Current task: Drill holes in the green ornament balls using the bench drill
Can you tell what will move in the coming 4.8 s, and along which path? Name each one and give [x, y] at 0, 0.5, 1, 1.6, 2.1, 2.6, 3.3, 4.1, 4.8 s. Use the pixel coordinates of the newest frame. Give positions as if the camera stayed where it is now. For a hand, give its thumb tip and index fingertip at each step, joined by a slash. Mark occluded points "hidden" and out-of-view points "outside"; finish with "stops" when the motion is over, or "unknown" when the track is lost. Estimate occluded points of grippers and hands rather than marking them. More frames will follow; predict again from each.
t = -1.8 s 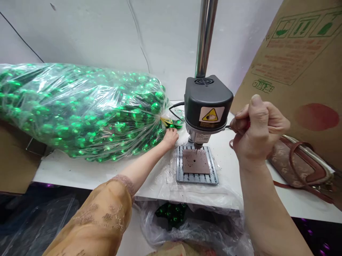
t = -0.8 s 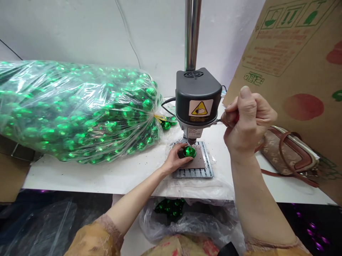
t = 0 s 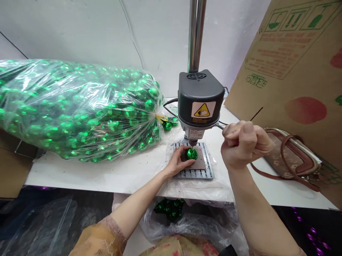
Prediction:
drill press feed lever: [226, 129] [224, 133] [224, 132] [228, 114] [227, 114] [228, 115] [227, 116] [228, 122] [222, 130]
shiny green ornament ball: [192, 154] [192, 154] [192, 154] [181, 202] hidden hidden hidden hidden hidden
shiny green ornament ball: [167, 126] [167, 126] [167, 126] [167, 126] [167, 126] [173, 128] [189, 151] [192, 154] [191, 152]
left hand: [196, 160]/[191, 149] [196, 160]/[191, 149] [196, 160]/[191, 149] [183, 213]/[190, 201] [172, 141]/[175, 139] [178, 130]/[176, 125] [191, 152]/[186, 145] [196, 161]/[190, 149] [195, 161]/[190, 148]
right hand: [244, 125]/[229, 140] [241, 136]/[226, 148] [244, 129]/[227, 145] [239, 81]/[230, 106] [240, 81]/[229, 104] [240, 82]/[229, 105] [240, 82]/[230, 106] [243, 94]/[230, 117] [243, 131]/[228, 143]

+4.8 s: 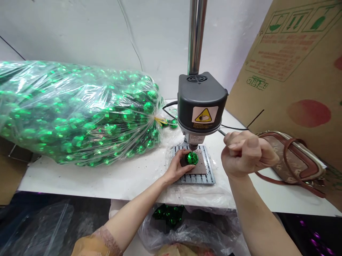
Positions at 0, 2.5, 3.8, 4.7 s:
drill press feed lever: [225, 135] [229, 118] [231, 116] [228, 134]
shiny green ornament ball: hidden [170, 132] [189, 156] [192, 158]
left hand: [195, 166]/[190, 152] [168, 122]/[171, 125] [193, 160]/[189, 150] [196, 165]/[191, 152]
right hand: [248, 138]/[232, 150] [241, 86]/[230, 110] [241, 77]/[230, 108] [247, 127]/[232, 143]

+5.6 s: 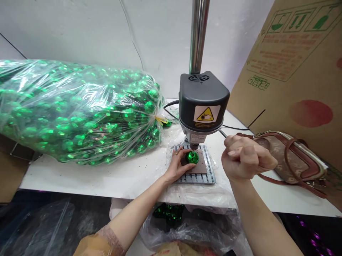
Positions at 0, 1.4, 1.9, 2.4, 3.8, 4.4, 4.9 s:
drill press feed lever: [226, 137] [233, 117] [231, 118] [230, 118] [232, 122] [227, 134] [226, 137]
shiny green ornament ball: [192, 158] [179, 221] hidden hidden hidden hidden hidden
left hand: [195, 164]/[191, 152] [185, 235]/[187, 216] unknown
right hand: [242, 144]/[234, 158] [243, 81]/[234, 108] [242, 84]/[232, 108] [242, 85]/[232, 109] [246, 90]/[234, 115] [250, 136]/[231, 150] [246, 147]/[231, 159]

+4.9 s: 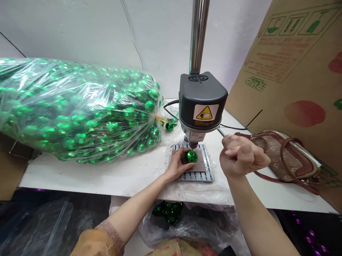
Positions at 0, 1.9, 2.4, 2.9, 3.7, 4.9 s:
drill press feed lever: [224, 135] [230, 121] [232, 123] [233, 123] [228, 130] [225, 138]
shiny green ornament ball: [169, 127] [174, 133] [182, 152] [192, 155] stops
left hand: [195, 163]/[191, 151] [172, 128]/[175, 130] [183, 152]/[178, 145] [192, 160]/[188, 149] [196, 162]/[191, 150] [196, 162]/[190, 150]
right hand: [242, 144]/[229, 156] [247, 96]/[232, 116] [247, 95]/[232, 117] [249, 97]/[233, 118] [247, 121]/[230, 137] [240, 145]/[229, 158]

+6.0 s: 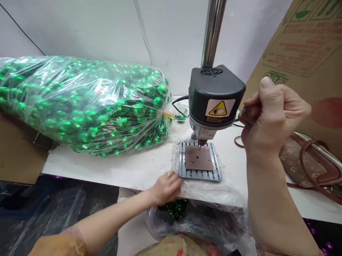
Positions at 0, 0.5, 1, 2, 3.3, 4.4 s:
drill press feed lever: [246, 117] [242, 112] [243, 113] [249, 117] [241, 128] [245, 117]
shiny green ornament ball: hidden hidden [181, 131] [195, 151] [198, 153] [198, 153]
right hand: [263, 80]/[248, 105] [259, 82]/[246, 106] [262, 83]/[246, 106] [265, 82]/[249, 109] [262, 122]/[244, 137] [265, 79]/[247, 107]

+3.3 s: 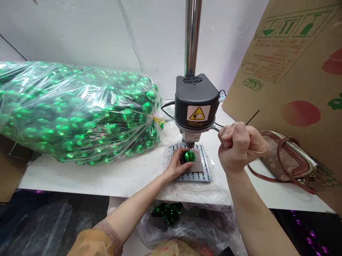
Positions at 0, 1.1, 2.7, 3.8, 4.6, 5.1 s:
drill press feed lever: [220, 132] [222, 122] [221, 117] [224, 118] [223, 130] [219, 133]
shiny green ornament ball: hidden hidden [169, 129] [187, 154] [189, 156] [190, 157]
left hand: [195, 162]/[188, 150] [195, 161]/[188, 150] [175, 130]/[174, 126] [191, 159]/[187, 149] [192, 163]/[189, 151] [193, 163]/[188, 151]
right hand: [235, 125]/[223, 140] [234, 88]/[223, 112] [232, 86]/[222, 108] [235, 83]/[223, 109] [240, 109]/[223, 129] [242, 132]/[221, 144]

